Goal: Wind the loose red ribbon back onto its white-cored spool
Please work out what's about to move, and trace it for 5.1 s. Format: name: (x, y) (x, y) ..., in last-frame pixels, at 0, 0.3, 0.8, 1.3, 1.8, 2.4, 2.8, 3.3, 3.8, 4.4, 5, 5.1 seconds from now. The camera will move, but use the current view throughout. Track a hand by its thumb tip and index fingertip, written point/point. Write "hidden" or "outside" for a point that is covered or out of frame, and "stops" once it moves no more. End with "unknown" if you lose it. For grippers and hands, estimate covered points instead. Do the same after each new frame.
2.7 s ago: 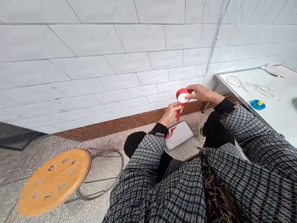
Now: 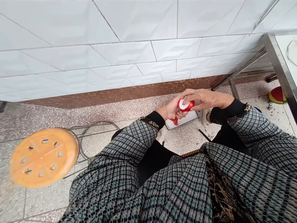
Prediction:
red ribbon spool with white core: (186, 105) (187, 108) (192, 98) (198, 93) (198, 94) (199, 91) (197, 87) (196, 87) (192, 84) (188, 81) stops
left hand: (189, 91)/(188, 108) (191, 94)/(186, 109) (189, 91)/(189, 106) (193, 100)/(188, 92) (190, 91)/(186, 94) (191, 89)/(185, 95) (192, 88)/(188, 96) (186, 84)/(181, 93) (187, 83)/(183, 94) (186, 82)/(184, 81) (186, 82)/(184, 84) (186, 82)/(184, 84)
right hand: (188, 112)/(183, 110) (190, 113)/(182, 111) (189, 102)/(192, 98) (194, 94)/(192, 94) (196, 98)/(196, 96) (196, 94)/(195, 91) (195, 89)/(194, 87) (194, 89)/(191, 86) (193, 85)/(190, 84) (188, 80)/(189, 81) (185, 77)/(187, 82) (184, 77)/(185, 83)

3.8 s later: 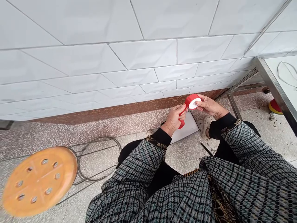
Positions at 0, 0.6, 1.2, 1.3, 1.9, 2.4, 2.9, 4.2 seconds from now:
red ribbon spool with white core: (194, 102) (190, 98) (189, 98) (188, 99) (187, 105) (194, 98) (193, 99) (188, 98)
left hand: (188, 101)/(185, 111) (187, 100)/(186, 98) (187, 100)/(186, 101) (187, 100)/(185, 101) (188, 108)/(185, 106) (187, 105)/(183, 109) (181, 96)/(177, 104) (187, 99)/(184, 99)
right hand: (194, 103)/(191, 101) (189, 98)/(190, 98) (186, 95)/(188, 99) (186, 95)/(187, 100) (188, 108)/(182, 100) (196, 101)/(192, 95) (194, 102)/(191, 97) (185, 99)/(187, 98)

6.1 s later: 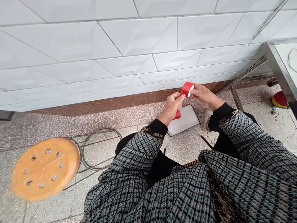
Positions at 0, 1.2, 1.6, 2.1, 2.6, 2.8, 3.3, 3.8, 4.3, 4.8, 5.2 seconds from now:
left hand: (188, 93)/(182, 99) (190, 97)/(184, 97) (186, 92)/(181, 92) (182, 91)/(178, 96) (187, 93)/(182, 98) (188, 94)/(182, 99) (189, 94)/(186, 100) (188, 95)/(183, 92) (188, 97)/(186, 90) (189, 98)/(185, 95) (188, 93)/(184, 99)
right hand: (188, 93)/(187, 89) (187, 98)/(181, 87) (192, 92)/(186, 84) (193, 93)/(186, 87) (191, 93)/(186, 85) (190, 93)/(186, 87) (187, 92)/(186, 91) (182, 91)/(184, 93) (182, 92)/(183, 93) (187, 96)/(182, 89) (191, 89)/(188, 84)

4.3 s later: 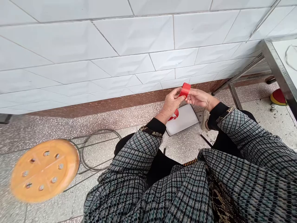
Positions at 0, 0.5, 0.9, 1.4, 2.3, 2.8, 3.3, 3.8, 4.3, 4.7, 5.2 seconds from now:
red ribbon spool with white core: (186, 89) (184, 93) (189, 85) (186, 88) (188, 89) (185, 92) (185, 91) (190, 89) (197, 85) (193, 87) (192, 85)
left hand: (186, 96)/(184, 89) (188, 97)/(183, 94) (186, 92)/(183, 98) (187, 92)/(185, 100) (188, 98)/(186, 88) (187, 99)/(184, 92) (188, 97)/(185, 92) (187, 95)/(184, 93) (183, 91)/(180, 97) (180, 85)/(176, 95) (189, 92)/(182, 99)
right hand: (180, 91)/(182, 92) (185, 95)/(181, 88) (189, 88)/(186, 82) (182, 91)/(185, 91) (185, 91)/(184, 92) (184, 94)/(182, 85) (185, 94)/(183, 87) (192, 94)/(189, 87) (196, 89)/(194, 81) (195, 89)/(191, 83) (189, 89)/(187, 82)

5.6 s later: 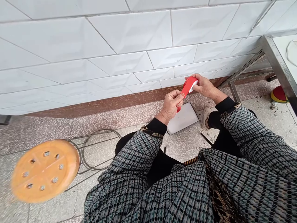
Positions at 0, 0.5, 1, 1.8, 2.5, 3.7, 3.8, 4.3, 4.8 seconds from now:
red ribbon spool with white core: (192, 84) (190, 85) (187, 86) (187, 87) (187, 84) (178, 89) (176, 89) (175, 89) (178, 102)
left hand: (187, 91)/(180, 98) (189, 91)/(182, 98) (189, 91)/(183, 88) (186, 90)/(181, 91) (187, 89)/(182, 97) (181, 93)/(176, 91) (180, 93)/(174, 92) (176, 91)/(173, 89) (150, 82)/(149, 85)

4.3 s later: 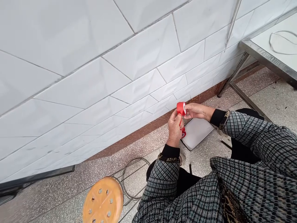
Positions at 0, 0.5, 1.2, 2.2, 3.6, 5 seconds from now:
red ribbon spool with white core: (181, 109) (187, 118) (187, 106) stops
left hand: (181, 112)/(179, 109) (159, 112)/(159, 114) (176, 111)/(174, 113) (187, 113)/(186, 116) (187, 110)/(185, 112) (189, 109)/(185, 106)
right hand: (181, 112)/(180, 109) (189, 118)/(185, 116) (188, 109)/(186, 107) (188, 107)/(186, 104) (186, 106)/(185, 104) (184, 107)/(186, 108)

